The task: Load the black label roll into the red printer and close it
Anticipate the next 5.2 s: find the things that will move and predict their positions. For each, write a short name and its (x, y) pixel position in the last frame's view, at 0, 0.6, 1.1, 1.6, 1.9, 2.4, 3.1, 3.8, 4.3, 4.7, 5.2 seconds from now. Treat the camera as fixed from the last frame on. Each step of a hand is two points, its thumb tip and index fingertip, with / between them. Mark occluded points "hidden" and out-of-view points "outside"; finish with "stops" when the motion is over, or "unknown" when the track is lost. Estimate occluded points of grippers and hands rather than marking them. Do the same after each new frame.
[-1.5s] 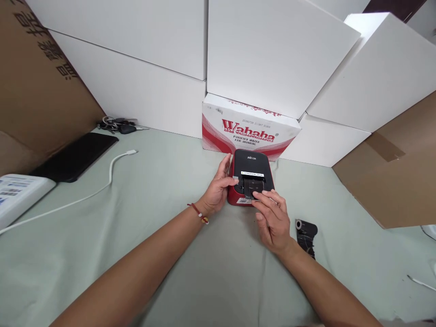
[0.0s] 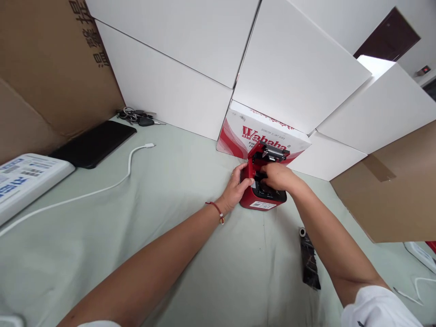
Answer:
black label roll: (266, 183) (283, 244) (286, 259) stops
black label roll: (309, 257) (309, 257) (308, 242) (283, 190) (266, 179) (263, 185) (276, 189) (280, 193) (276, 191) (276, 191) (264, 184)
left hand: (252, 179)/(249, 163) (252, 178)/(248, 164) (252, 178)/(248, 165) (252, 178)/(249, 166) (252, 178)/(249, 166) (252, 178)/(249, 165) (254, 135)/(257, 137) (257, 172)/(259, 176) (257, 180)/(254, 153) (254, 182)/(248, 153) (254, 182)/(246, 153)
right hand: (264, 180)/(262, 177) (287, 228)/(283, 225) (312, 235)/(304, 227) (291, 186)/(280, 177) (270, 177)/(264, 169) (268, 197)/(263, 189) (275, 216)/(274, 199) (276, 217)/(274, 200) (276, 217)/(273, 200) (279, 214)/(276, 199) (263, 180)/(256, 175)

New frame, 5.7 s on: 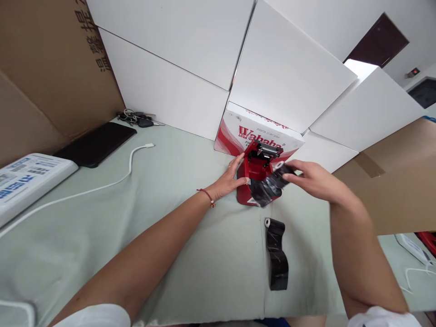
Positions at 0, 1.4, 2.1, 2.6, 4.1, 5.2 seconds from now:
black label roll: (276, 245) (264, 181) (261, 184) (267, 185) (265, 191) (263, 182)
black label roll: (276, 179) (296, 230) stops
left hand: (250, 179)/(245, 153) (249, 179)/(248, 157) (248, 178)/(245, 155) (256, 136)/(259, 139) (253, 177)/(242, 146) (253, 178)/(246, 156)
right hand: (284, 174)/(280, 171) (260, 173)/(254, 168) (269, 208)/(265, 193) (267, 211)/(268, 193) (267, 212)/(266, 193) (258, 179)/(254, 176)

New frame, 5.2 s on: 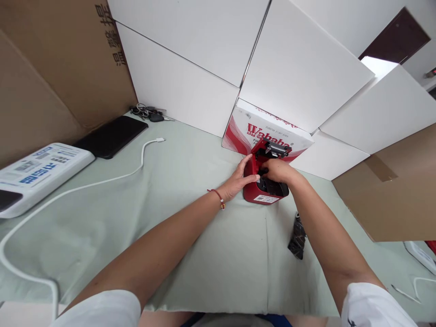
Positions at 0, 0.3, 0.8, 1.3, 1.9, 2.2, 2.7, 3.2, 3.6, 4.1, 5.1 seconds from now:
black label roll: (269, 181) (276, 176) (269, 219) stops
black label roll: (298, 236) (298, 236) (298, 236) (301, 230) (293, 196) (271, 176) (269, 175) (266, 179) (269, 180) (273, 184) (271, 186)
left hand: (260, 176)/(254, 154) (259, 174)/(254, 155) (258, 173)/(256, 157) (259, 173)/(256, 157) (259, 173)/(256, 157) (259, 173)/(255, 157) (259, 173)/(255, 157) (259, 172)/(256, 157) (253, 148)/(248, 139) (272, 154)/(271, 160) (262, 176)/(251, 143)
right hand: (265, 178)/(261, 174) (274, 172)/(273, 169) (293, 206)/(289, 203) (305, 216)/(298, 214) (301, 187)/(291, 185) (270, 172)/(265, 168) (264, 169)/(257, 163) (271, 202)/(265, 187) (274, 207)/(271, 190) stops

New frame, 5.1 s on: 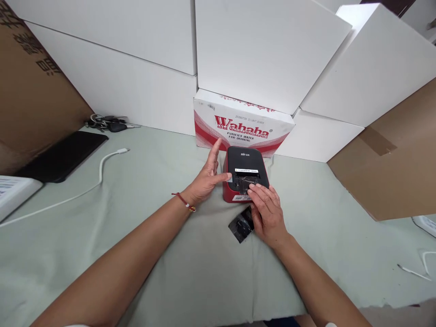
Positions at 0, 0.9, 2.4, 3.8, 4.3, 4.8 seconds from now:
black label roll: (243, 224) (243, 224) (255, 183) (244, 178) (251, 183) (251, 183)
black label roll: (247, 183) (250, 174) (295, 230) stops
left hand: (235, 174)/(220, 138) (232, 173)/(228, 149) (232, 172)/(231, 151) (229, 132)/(231, 125) (227, 162)/(242, 172) (234, 175)/(242, 172)
right hand: (256, 205)/(248, 189) (249, 172)/(239, 167) (264, 172)/(255, 163) (252, 205)/(246, 188) stops

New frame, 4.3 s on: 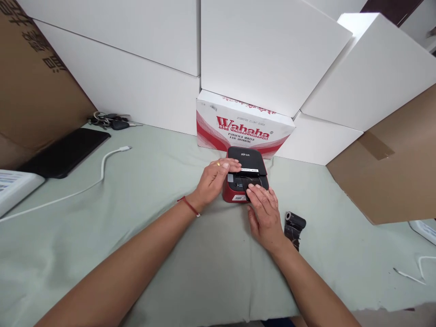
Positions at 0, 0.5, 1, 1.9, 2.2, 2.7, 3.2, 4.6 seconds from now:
black label roll: (251, 183) (251, 183) (251, 183) (252, 175) (253, 173) (251, 247) stops
black label roll: (294, 227) (294, 227) (294, 227) (294, 227) (294, 227) (294, 227) (299, 232) (248, 164)
left hand: (228, 162)/(243, 172) (234, 176)/(242, 173) (234, 176)/(225, 143) (233, 176)/(231, 149) stops
right hand: (253, 207)/(247, 188) (253, 207)/(248, 189) (254, 208)/(247, 190) (249, 173)/(242, 170) (257, 171)/(253, 164) (278, 211)/(277, 205) (303, 225)/(298, 218) (251, 166)/(247, 158)

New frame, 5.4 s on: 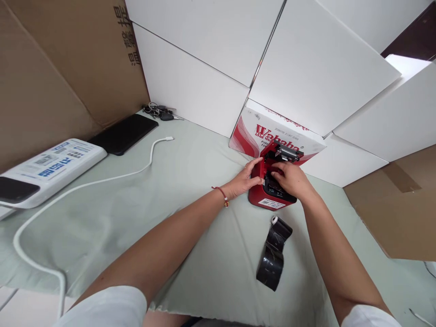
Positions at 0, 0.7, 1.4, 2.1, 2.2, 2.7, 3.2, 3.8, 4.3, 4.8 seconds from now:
black label roll: (275, 174) (275, 184) (280, 188) (281, 192) (280, 188) (280, 188) (273, 182) (298, 193) (309, 251) (309, 265)
left hand: (263, 181)/(264, 158) (262, 180)/(263, 157) (272, 148)/(275, 158) (265, 178)/(270, 179) (263, 179)/(270, 163) (265, 180)/(258, 151) (260, 180)/(262, 158) stops
right hand: (274, 173)/(270, 168) (283, 210)/(274, 196) (282, 211)/(278, 195) (282, 212)/(280, 195) (282, 212)/(280, 195) (281, 211)/(278, 195) (277, 177)/(272, 175) (306, 192)/(305, 188) (296, 223)/(289, 219) (281, 234)/(271, 229)

